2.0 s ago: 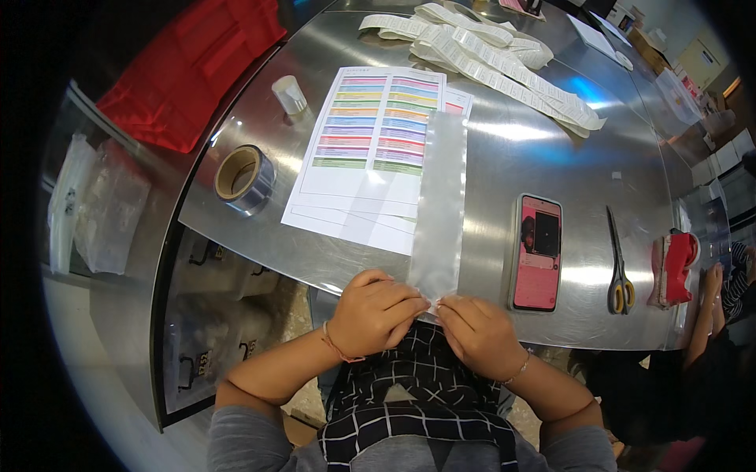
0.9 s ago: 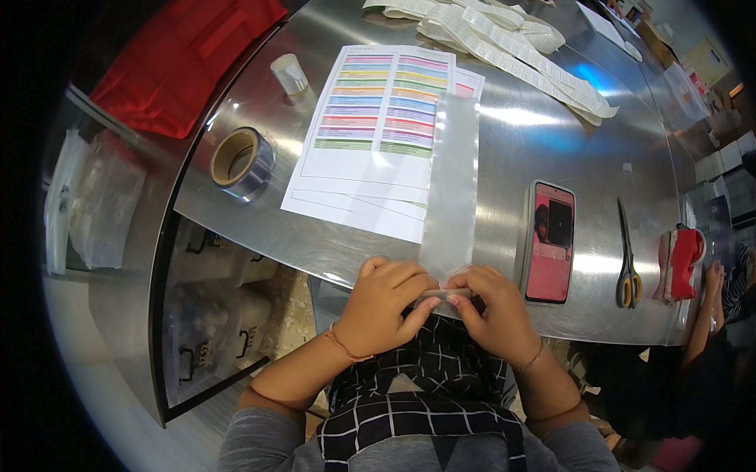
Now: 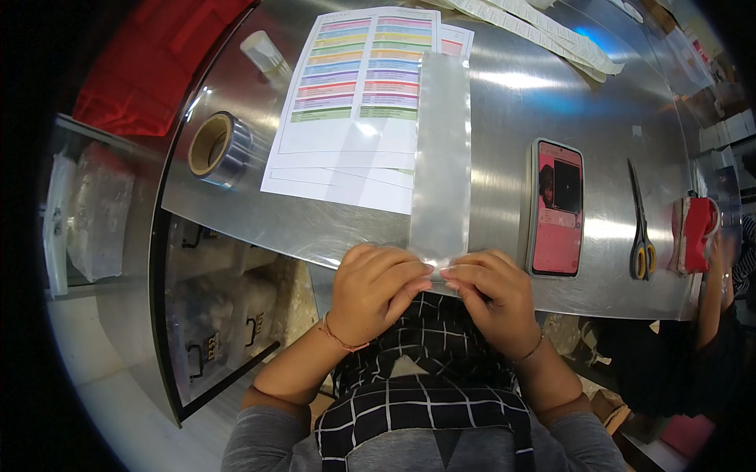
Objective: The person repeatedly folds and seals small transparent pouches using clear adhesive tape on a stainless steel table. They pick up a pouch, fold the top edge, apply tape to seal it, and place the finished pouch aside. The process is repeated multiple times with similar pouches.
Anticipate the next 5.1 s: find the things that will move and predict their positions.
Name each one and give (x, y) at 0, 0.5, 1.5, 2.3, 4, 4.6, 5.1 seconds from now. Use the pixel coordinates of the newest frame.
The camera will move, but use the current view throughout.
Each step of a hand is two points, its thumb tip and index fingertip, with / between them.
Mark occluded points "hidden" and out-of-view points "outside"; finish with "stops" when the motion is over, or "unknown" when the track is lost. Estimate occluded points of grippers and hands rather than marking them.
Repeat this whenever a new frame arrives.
left hand: (426, 284)/(420, 274) (439, 330)/(389, 243) (413, 314)/(412, 271) (415, 293)/(422, 287) (424, 294)/(430, 282) stops
right hand: (453, 286)/(448, 274) (441, 325)/(479, 246) (454, 321)/(451, 288) (450, 298)/(451, 285) (461, 305)/(449, 282) (448, 294)/(455, 285) (455, 296)/(455, 283)

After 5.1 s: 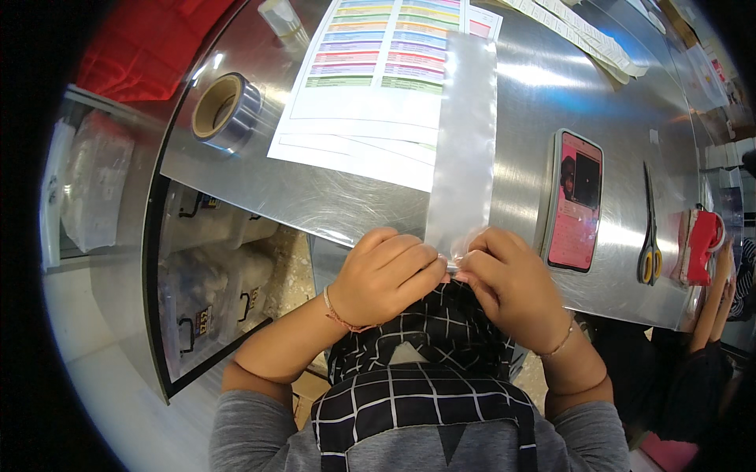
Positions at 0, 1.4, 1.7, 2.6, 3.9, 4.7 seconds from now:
left hand: (440, 279)/(439, 265) (441, 276)/(441, 265) (434, 278)/(439, 262) (426, 281)/(438, 264) (439, 268)/(440, 250) (439, 266)/(438, 162)
right hand: (466, 282)/(467, 269) (467, 277)/(460, 265) (463, 274)/(465, 263) (465, 271)/(465, 262) (463, 282)/(462, 250) (460, 275)/(460, 252)

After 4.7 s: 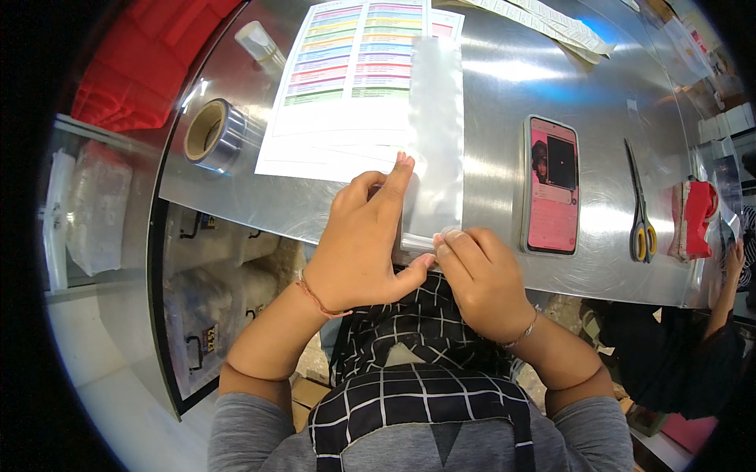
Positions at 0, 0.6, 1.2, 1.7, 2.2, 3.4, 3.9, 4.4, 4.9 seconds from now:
long translucent plastic strip: (435, 142) (437, 139) (438, 136) (436, 136) (441, 137) (446, 129) (446, 117) (448, 110) (442, 162)
stack of color-striped paper sheets: (350, 87) (350, 87) (350, 87) (350, 87) (350, 87) (350, 87) (350, 87) (350, 87) (346, 125)
left hand: (421, 261)/(408, 162) (415, 250)/(422, 237) (422, 254)/(420, 245) (424, 251)/(423, 232) (417, 246)/(417, 228) (421, 225)/(422, 204) (423, 209)/(424, 193) (420, 193)/(426, 175) (410, 265)/(414, 197)
right hand: (442, 269)/(438, 246) (443, 266)/(436, 241) (460, 262)/(441, 237) (463, 259)/(448, 232) (453, 260)/(445, 222) (443, 234)/(442, 195) (443, 220)/(444, 202) (443, 206)/(445, 196) (454, 272)/(448, 236)

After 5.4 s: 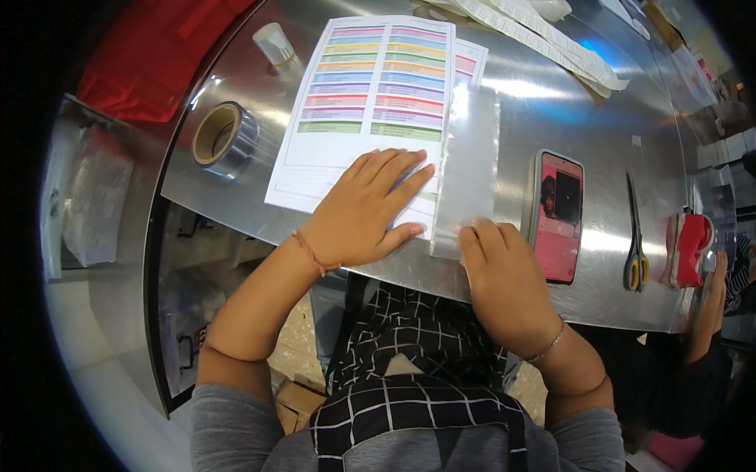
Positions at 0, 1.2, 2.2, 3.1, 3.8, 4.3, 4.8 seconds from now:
long translucent plastic strip: (469, 172) (471, 178) (452, 176) (476, 172) (470, 182) (459, 190) (440, 195)
stack of color-striped paper sheets: (367, 122) (399, 54) (387, 52) stops
left hand: (419, 230)/(431, 167) (428, 100)/(424, 77) (345, 189)/(310, 141) (444, 272)/(451, 251) (440, 265)/(445, 245) (434, 237)/(496, 226) (412, 255)/(470, 247)
right hand: (474, 268)/(468, 243) (460, 273)/(457, 253) (420, 281)/(425, 265) (470, 274)/(467, 240) (475, 274)/(472, 244) (464, 292)/(462, 258) (462, 295)/(458, 257)

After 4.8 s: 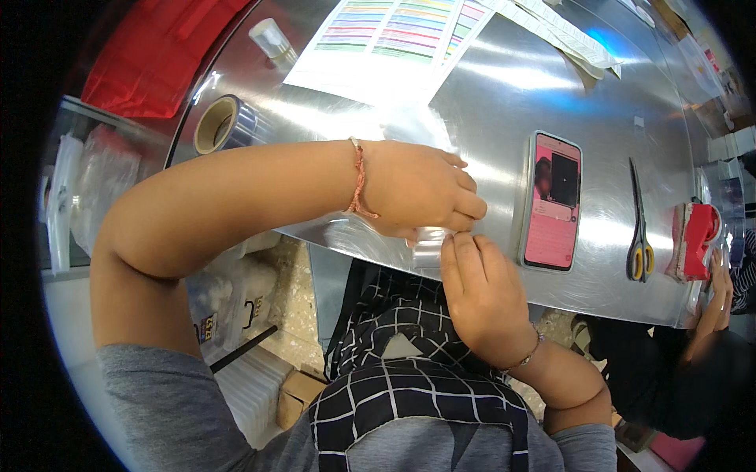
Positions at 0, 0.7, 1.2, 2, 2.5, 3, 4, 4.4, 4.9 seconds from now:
long translucent plastic strip: (431, 177) (440, 168) (440, 168) (435, 156) (432, 142) (447, 186) (454, 192) (453, 219) (466, 210)
left hand: (406, 238)/(464, 230) (407, 252)/(447, 212) (431, 258)/(430, 242) (430, 228)/(430, 202) (444, 217)/(440, 193) (432, 262)/(435, 232) (429, 261)/(442, 230) (439, 251)/(451, 227) (440, 263)/(455, 234)
right hand: (454, 279)/(449, 240) (453, 273)/(450, 234) (465, 263)/(454, 216) (463, 228)/(453, 190) (458, 216)/(453, 189) (464, 270)/(455, 224) (458, 263)/(458, 228) (438, 189)/(419, 161) (367, 196)/(338, 187)

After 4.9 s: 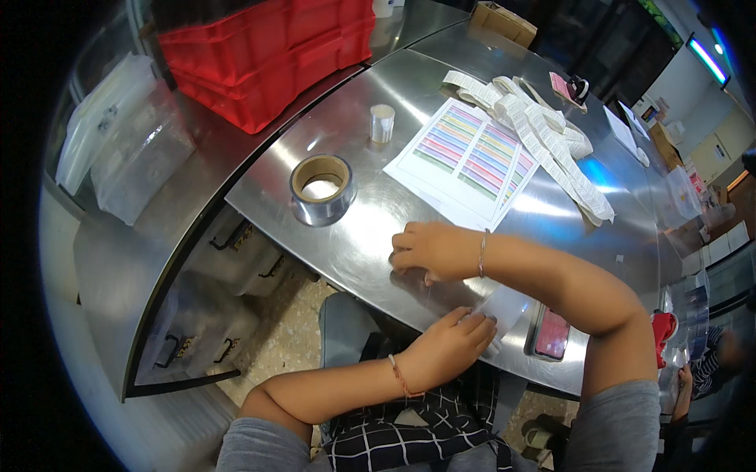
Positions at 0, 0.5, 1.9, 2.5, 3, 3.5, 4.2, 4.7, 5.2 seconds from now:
long translucent plastic strip: (501, 313) (494, 341) (490, 316) (483, 320) (479, 324) (479, 321) (478, 323) (485, 313) (484, 314)
short clear plastic film strip: hidden hidden (543, 265) (505, 313) (469, 318) (454, 329) (445, 336) (441, 333) (461, 332)
left hand: (475, 348)/(489, 329) (469, 357)/(487, 333) (456, 347)/(473, 333) (456, 348)/(470, 336) stops
right hand: (423, 288)/(402, 274) (414, 325)/(391, 297) (532, 274)/(540, 249) (506, 293)/(509, 284) (478, 312)/(477, 307) (484, 308)/(484, 302) (474, 313)/(475, 309) (467, 325)/(469, 319) (479, 320)/(479, 312)

